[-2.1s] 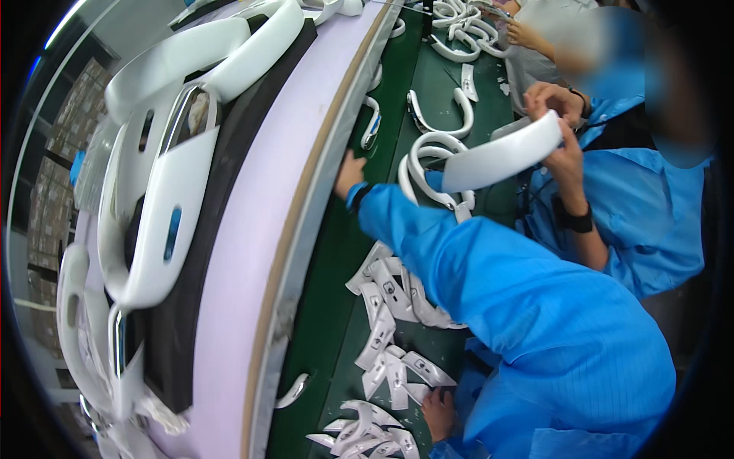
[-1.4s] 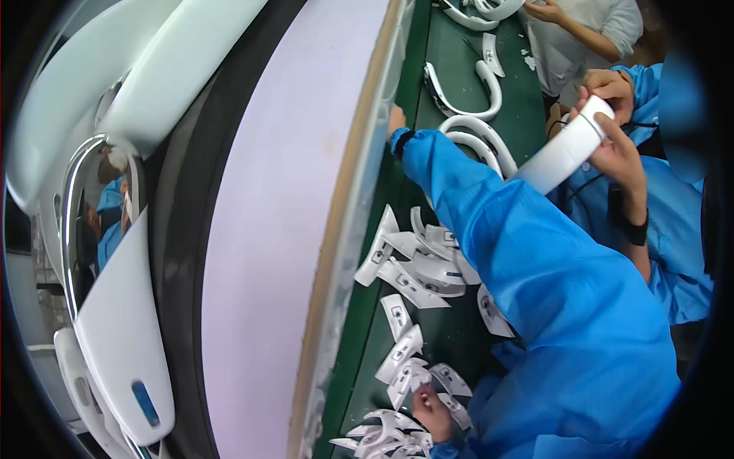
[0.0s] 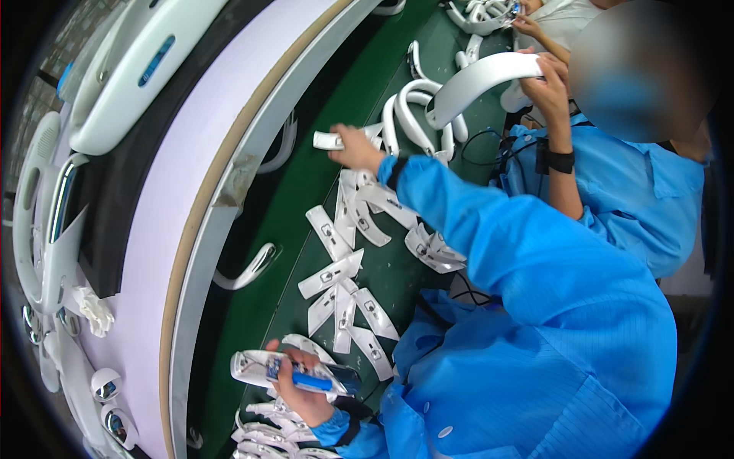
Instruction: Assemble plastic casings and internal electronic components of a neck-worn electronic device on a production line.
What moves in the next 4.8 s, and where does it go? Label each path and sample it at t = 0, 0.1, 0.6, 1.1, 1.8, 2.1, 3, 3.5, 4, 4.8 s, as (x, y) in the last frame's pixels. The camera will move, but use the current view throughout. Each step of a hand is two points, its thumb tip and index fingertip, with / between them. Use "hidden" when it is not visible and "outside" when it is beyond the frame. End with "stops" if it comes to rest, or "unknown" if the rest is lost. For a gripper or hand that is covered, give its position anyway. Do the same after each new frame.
white U-shaped neck device with circuit board: (287, 372) (295, 388) hidden hidden (328, 410) (326, 410) (335, 414) (320, 415) (313, 428) (288, 453)
white curved slotted cover: (337, 140) (331, 136) (308, 187) (321, 223) (375, 195) hidden hidden hidden hidden hidden
bunch of white curved covers: (436, 249) (436, 249) (436, 249) (436, 249) (436, 249) (443, 255) (403, 181) (415, 207) stops
left hand: (283, 362)/(273, 344) (294, 384)/(280, 365) (310, 397)/(308, 387) (313, 394)/(329, 390) (343, 406)/(329, 386) (342, 407)/(330, 387) (311, 436)/(323, 404) (293, 449)/(302, 414) outside/(292, 433) outside
right hand: (329, 161)/(330, 137) (331, 154)/(333, 120) (332, 186)/(320, 184) (339, 221)/(332, 218) (391, 205)/(385, 186) (432, 238)/(433, 195) (416, 201)/(406, 180) (356, 406)/(345, 404) (337, 450)/(328, 451) outside

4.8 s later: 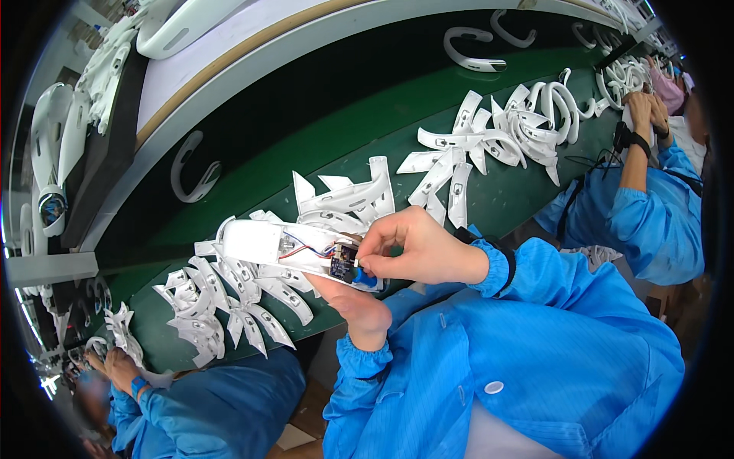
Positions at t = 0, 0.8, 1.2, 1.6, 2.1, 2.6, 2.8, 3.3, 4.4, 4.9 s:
white U-shaped neck device with circuit board: (296, 249) (304, 247) (338, 214) (331, 240) (299, 263) (281, 274) (279, 273) (291, 271) (306, 271) (310, 273)
left hand: (323, 308)/(294, 239) (331, 300)/(298, 233) (329, 222)/(315, 194) (366, 298)/(330, 222) (351, 318)/(306, 242) (317, 331)/(284, 257) (312, 327)/(277, 258) (244, 301)/(263, 244) (241, 304)/(297, 240) (249, 302)/(300, 240)
right hand: (367, 265)/(362, 262) (368, 268)/(362, 266) (395, 265)/(385, 258) (397, 261)/(390, 255) (374, 274)/(368, 271) (355, 282)/(345, 278) (348, 282)/(341, 277) (392, 223)/(397, 220) (341, 313)/(327, 295) (343, 309)/(329, 296)

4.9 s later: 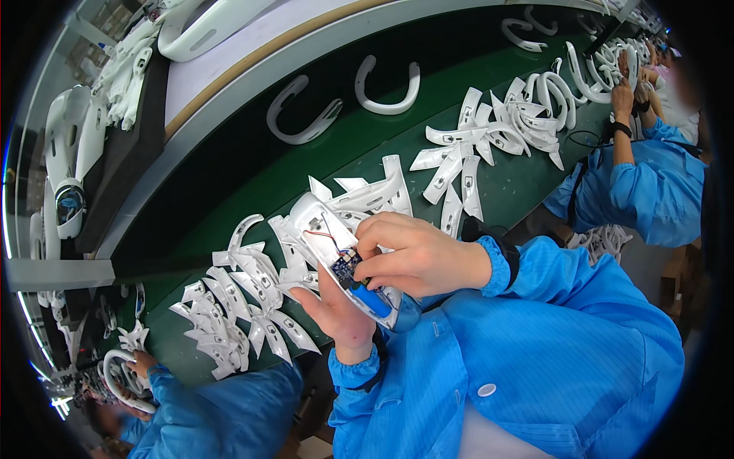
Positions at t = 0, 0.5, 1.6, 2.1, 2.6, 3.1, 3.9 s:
white U-shaped neck device with circuit board: (342, 259) (340, 256) (349, 262) (363, 248) (361, 249) (364, 249) (361, 211)
white curved slotted cover: (451, 213) (451, 213) (443, 222) (434, 221) (376, 251) (380, 254) (383, 262)
left hand: (282, 291)/(329, 231) (280, 291)/(329, 230) (280, 287)/(337, 233) (309, 255)/(362, 221) (320, 254)/(351, 222) (343, 249)/(361, 225) (396, 264)/(342, 240)
right hand: (378, 291)/(364, 277) (378, 291)/(364, 274) (446, 232)/(438, 220) (422, 193)/(402, 184) (359, 245)/(349, 213) (366, 246)/(359, 226) (389, 245)/(366, 242)

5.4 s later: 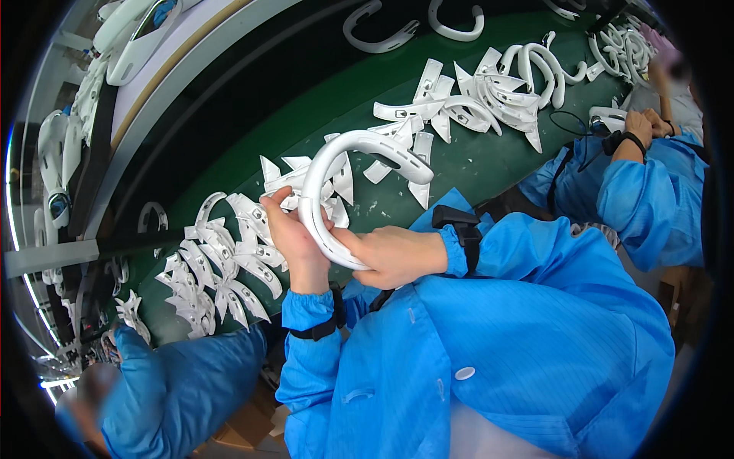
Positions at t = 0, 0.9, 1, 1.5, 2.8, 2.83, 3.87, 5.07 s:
white U-shaped neck device with circuit board: (321, 178) (311, 160) (310, 157) (314, 162) (311, 169) (309, 163) (313, 126) (313, 177)
white curved slotted cover: (335, 247) (336, 246) (344, 251) (336, 233) (339, 194) (341, 191) (366, 169) (341, 189)
left hand: (263, 198)/(293, 188) (255, 175)/(291, 175) (252, 171)/(291, 169) (259, 195)/(294, 177) (279, 214)/(292, 191) (281, 219)/(294, 190) (348, 192)/(357, 182) (322, 198)/(359, 200)
right hand: (351, 275)/(339, 247) (333, 244)/(329, 243) (334, 241)/(328, 246) (336, 221)/(342, 248) (336, 173)/(324, 194) (335, 159)/(324, 184) (375, 136)/(352, 155) (348, 164)/(335, 165)

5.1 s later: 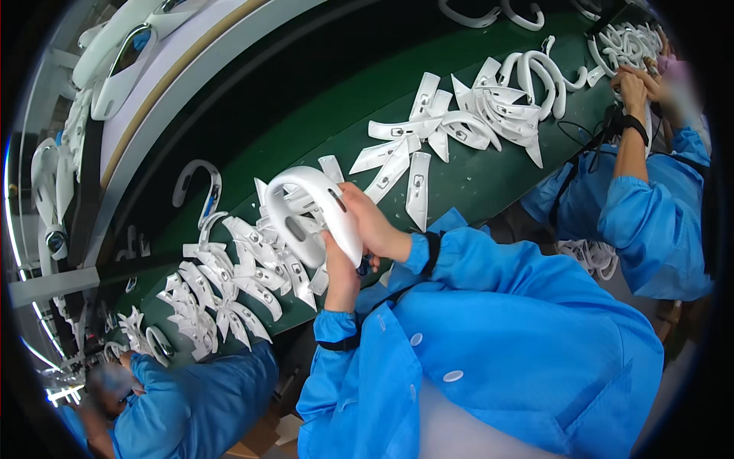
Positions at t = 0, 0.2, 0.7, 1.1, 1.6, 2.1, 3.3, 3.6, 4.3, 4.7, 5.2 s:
white U-shaped neck device with circuit board: (310, 201) (313, 219) (296, 147) (295, 120) (286, 116) (287, 106) hidden hidden hidden hidden hidden
white U-shaped neck device with circuit board: (209, 189) (209, 189) (209, 189) (209, 189) (209, 189) (209, 189) (270, 145) (246, 132) (277, 213) (240, 238) (234, 237)
white curved slotted cover: (338, 212) (319, 218) (299, 147) (305, 125) (298, 118) (301, 114) hidden hidden hidden hidden hidden
left hand: (320, 222)/(357, 222) (304, 234)/(353, 227) (254, 261)/(274, 247) (255, 235)/(269, 228) (274, 248)/(288, 242) (273, 246)/(283, 241) (274, 161)/(265, 160) (267, 153)/(263, 156) (238, 222)/(274, 182) (224, 270)/(249, 203) (239, 265)/(277, 200)
right hand: (346, 188)/(332, 187) (336, 236)/(319, 196) (315, 168)/(302, 133) (293, 106)/(306, 116) (304, 135)/(304, 116) (325, 126)/(301, 102) (365, 134)/(360, 125) (323, 130)/(312, 130) (302, 203)/(292, 179) (313, 243)/(298, 231) (315, 233)/(305, 228)

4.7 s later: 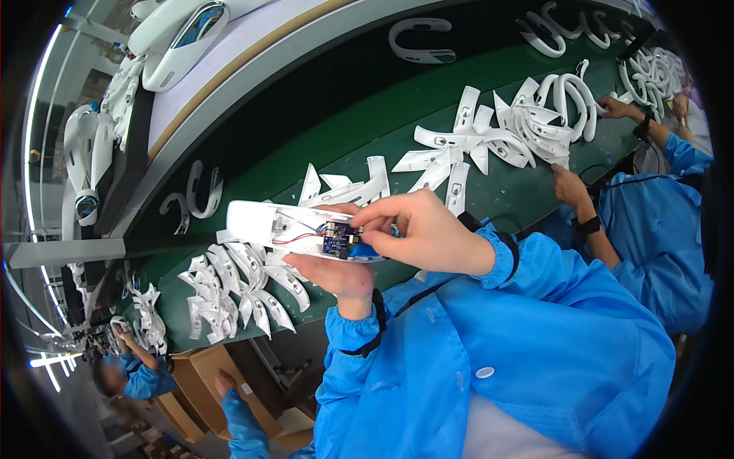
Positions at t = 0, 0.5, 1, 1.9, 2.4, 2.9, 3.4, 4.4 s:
white U-shaped neck device with circuit board: (300, 232) (296, 229) (303, 225) (297, 226) (300, 229) (297, 234) (301, 229) (316, 253)
left hand: (280, 262)/(309, 199) (298, 258)/(333, 199) (304, 252)/(338, 194) (305, 252)/(335, 192) (310, 251)/(337, 194) (310, 248)/(343, 195) (311, 240)/(340, 195) (258, 263)/(300, 224)
right hand: (372, 243)/(357, 230) (371, 233)/(361, 228) (377, 228)/(366, 223) (371, 229)/(362, 227) (371, 232)/(363, 229) (371, 232)/(362, 229) (372, 228)/(359, 222) (459, 191)/(458, 186)

